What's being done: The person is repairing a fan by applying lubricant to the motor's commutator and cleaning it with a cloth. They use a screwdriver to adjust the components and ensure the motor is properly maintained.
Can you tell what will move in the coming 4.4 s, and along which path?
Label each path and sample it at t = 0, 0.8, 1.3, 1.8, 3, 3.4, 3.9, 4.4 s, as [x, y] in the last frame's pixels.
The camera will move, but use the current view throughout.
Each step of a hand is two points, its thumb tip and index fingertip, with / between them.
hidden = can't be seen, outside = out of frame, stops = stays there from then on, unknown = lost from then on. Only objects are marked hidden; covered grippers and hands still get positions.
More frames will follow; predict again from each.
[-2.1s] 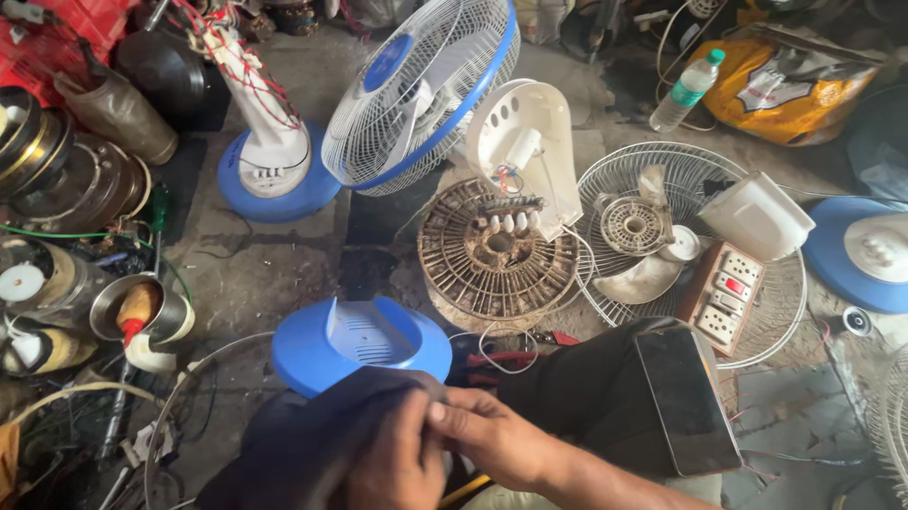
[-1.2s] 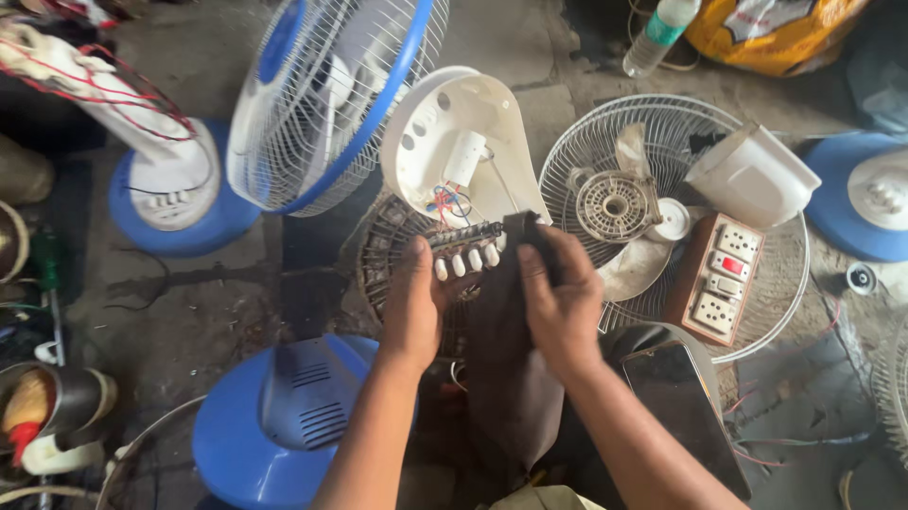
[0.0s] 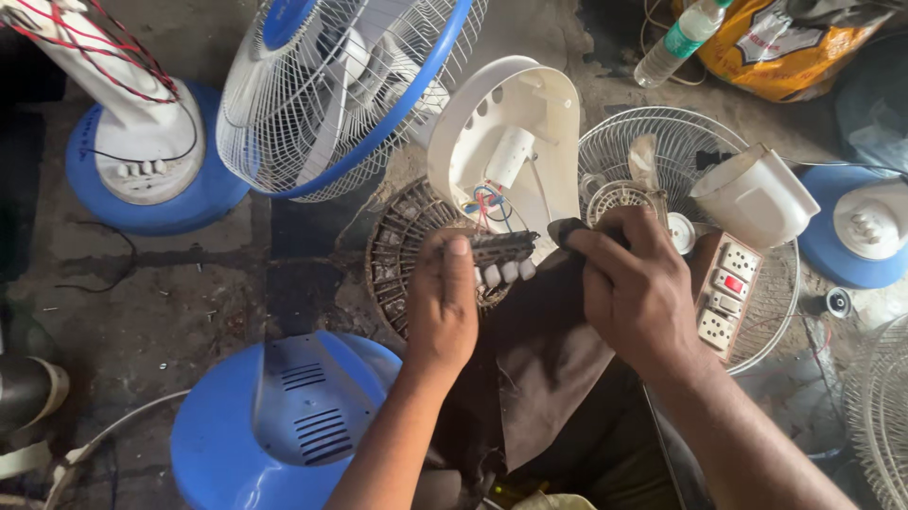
dark brown cloth: [539, 357] [497, 397] hidden hidden [258, 505] stops
steel mug holding a red-tipped oil bottle: [20, 394] [20, 394] [20, 394] [20, 394] [20, 394] outside [19, 329] [305, 309]
yellow tester screwdriver: hidden hidden hidden hidden [477, 475] [485, 432] [517, 346] [393, 330]
left hand: [461, 246]/[481, 244] [398, 280]/[371, 250] [52, 470]/outside [46, 412]/[21, 427] outside [57, 420]/[26, 432] [41, 395]/[18, 389] [276, 389]/[250, 368]
right hand: [586, 264]/[562, 241] [540, 371]/[545, 363] unknown

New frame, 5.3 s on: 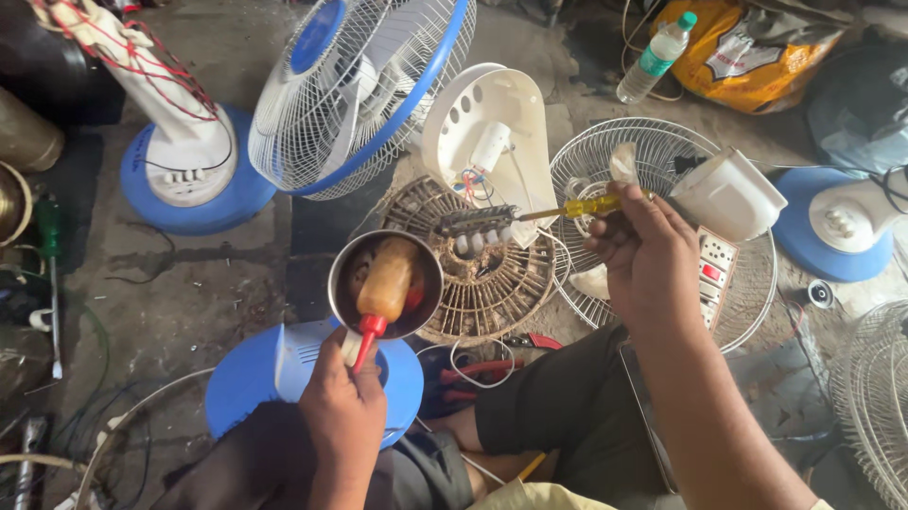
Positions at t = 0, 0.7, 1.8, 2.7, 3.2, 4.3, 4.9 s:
yellow tester screwdriver: [585, 208] [584, 198] [590, 198] [496, 266] [510, 261] [567, 207] [436, 287]
right hand: [639, 194]/[614, 191] [634, 181]/[615, 176] [619, 177]/[615, 165] [514, 265]/[519, 239] [551, 231]/[537, 224] [601, 182]/[601, 183] [446, 299]/[447, 267]

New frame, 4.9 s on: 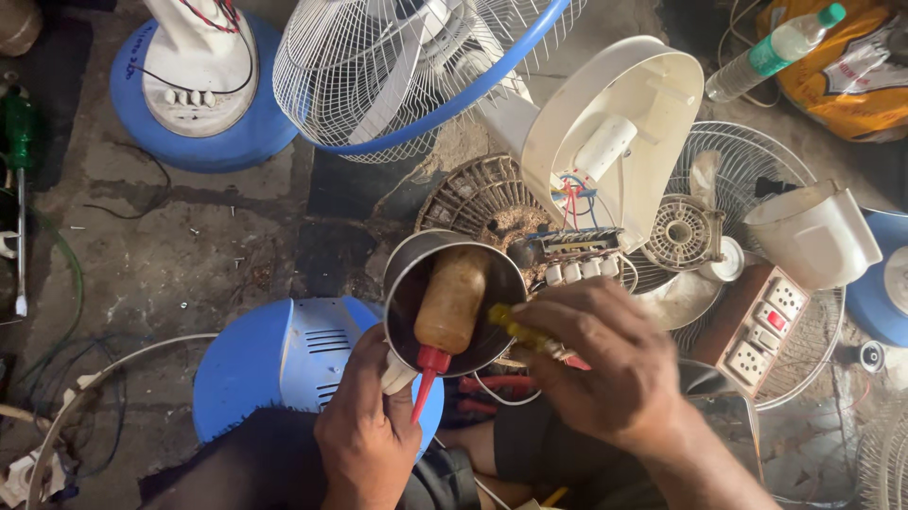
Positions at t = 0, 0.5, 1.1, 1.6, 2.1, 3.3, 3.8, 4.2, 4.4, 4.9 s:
steel mug holding a red-tipped oil bottle: [454, 306] [443, 299] [438, 301] [442, 295] [445, 297] [432, 306] [432, 306] [435, 305] [440, 305] [429, 299]
yellow tester screwdriver: [522, 330] [663, 272] [691, 255] [700, 267] [530, 316] [747, 253] [715, 252] [695, 255] [692, 256] [747, 279]
right hand: [533, 348]/[539, 308] [749, 256]/[709, 247] [764, 245]/[738, 235] [790, 266]/[757, 249] [546, 317]/[541, 287] [828, 244]/[797, 233] [779, 241]/[769, 226] [759, 242]/[751, 227] [755, 242]/[749, 226] [862, 287]/[826, 270]

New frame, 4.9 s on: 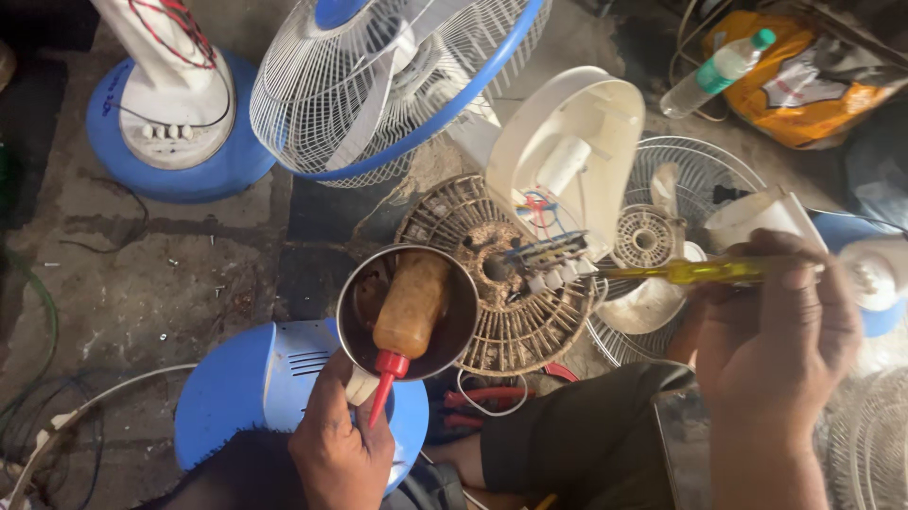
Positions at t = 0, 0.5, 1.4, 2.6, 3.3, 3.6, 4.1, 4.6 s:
steel mug holding a red-tipped oil bottle: [407, 312] [261, 260] [358, 298] [231, 281] [212, 287] [210, 285] [203, 288] [201, 287]
yellow tester screwdriver: [695, 271] [728, 263] [698, 338] [624, 243] [611, 246] [619, 244] [651, 236] [647, 242]
left hand: [373, 377]/[352, 345] [261, 344]/[249, 346] [322, 389]/[293, 357] [229, 363]/[208, 371] [216, 359]/[197, 372] stops
right hand: [791, 270]/[761, 258] [802, 291]/[786, 265] [761, 365]/[751, 320] [698, 236]/[662, 233] [668, 237]/[642, 231] [682, 237]/[652, 231] [724, 237]/[696, 230] [709, 239]/[688, 234]

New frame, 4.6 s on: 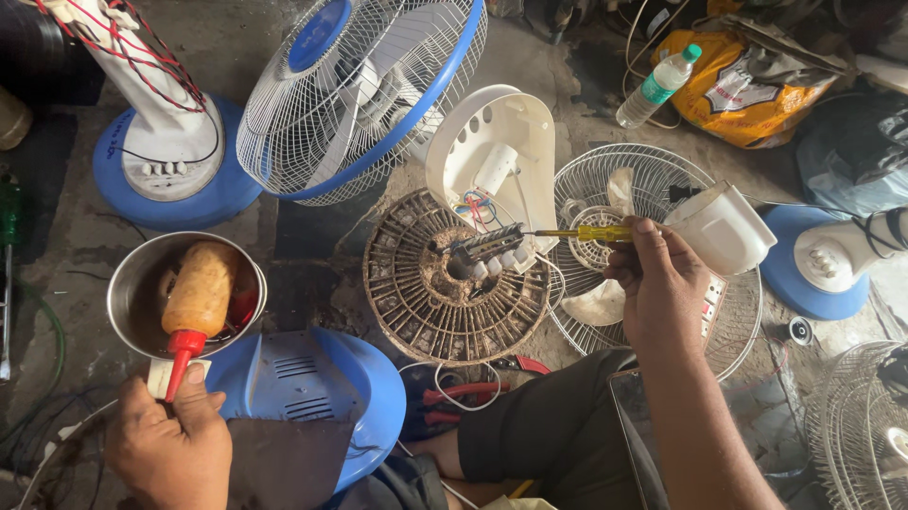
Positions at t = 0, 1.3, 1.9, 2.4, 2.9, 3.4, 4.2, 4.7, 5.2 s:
steel mug holding a red-tipped oil bottle: [186, 297] [141, 291] [97, 331] [34, 354] [56, 328] [14, 333] stops
yellow tester screwdriver: [593, 234] [573, 225] [551, 231] [606, 223] [590, 244] [632, 273] [553, 237] stops
left hand: [195, 360]/[186, 377] [163, 361]/[155, 378] [114, 387]/[105, 406] [65, 411]/[69, 410] [75, 369]/[71, 375] [51, 386]/outside [478, 262]/[465, 230] [477, 271]/[464, 229] [473, 278]/[465, 234]
right hand: [646, 225]/[629, 223] [606, 206]/[606, 190] [579, 213]/[583, 194] [669, 211]/[653, 200] [643, 233]/[631, 221] [597, 302]/[591, 268] [539, 275]/[524, 233] [538, 266]/[527, 234] [541, 267]/[528, 238]

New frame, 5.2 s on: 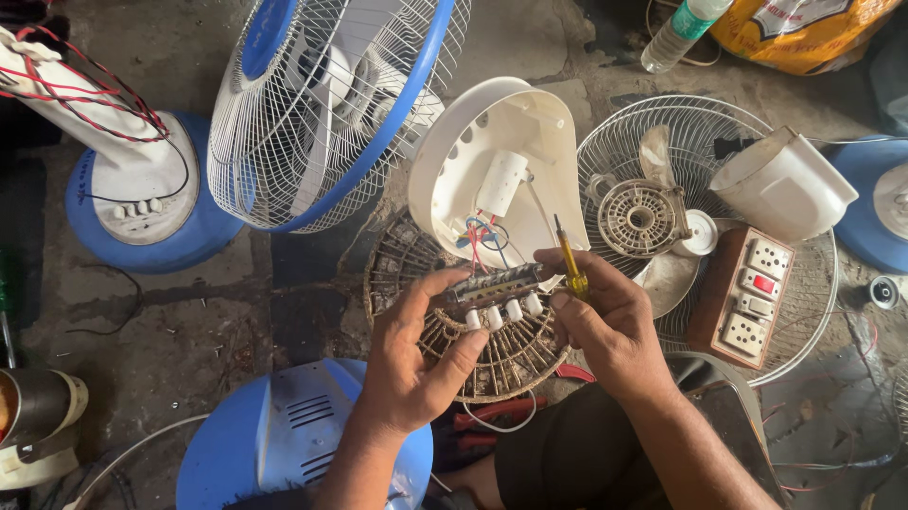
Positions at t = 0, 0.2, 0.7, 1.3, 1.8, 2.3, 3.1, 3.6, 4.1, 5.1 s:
yellow tester screwdriver: [570, 265] [569, 265] [563, 278] [557, 278] [556, 281] [553, 276] [555, 283] [551, 281] stops
right hand: [560, 297]/[541, 260] [559, 299]/[541, 258] [557, 320]/[539, 257] [550, 325]/[536, 256] [543, 323]/[537, 256] [529, 313]/[533, 255] [529, 321]/[533, 262] [527, 333]/[530, 255] [514, 321]/[532, 261] [543, 332]/[541, 253]

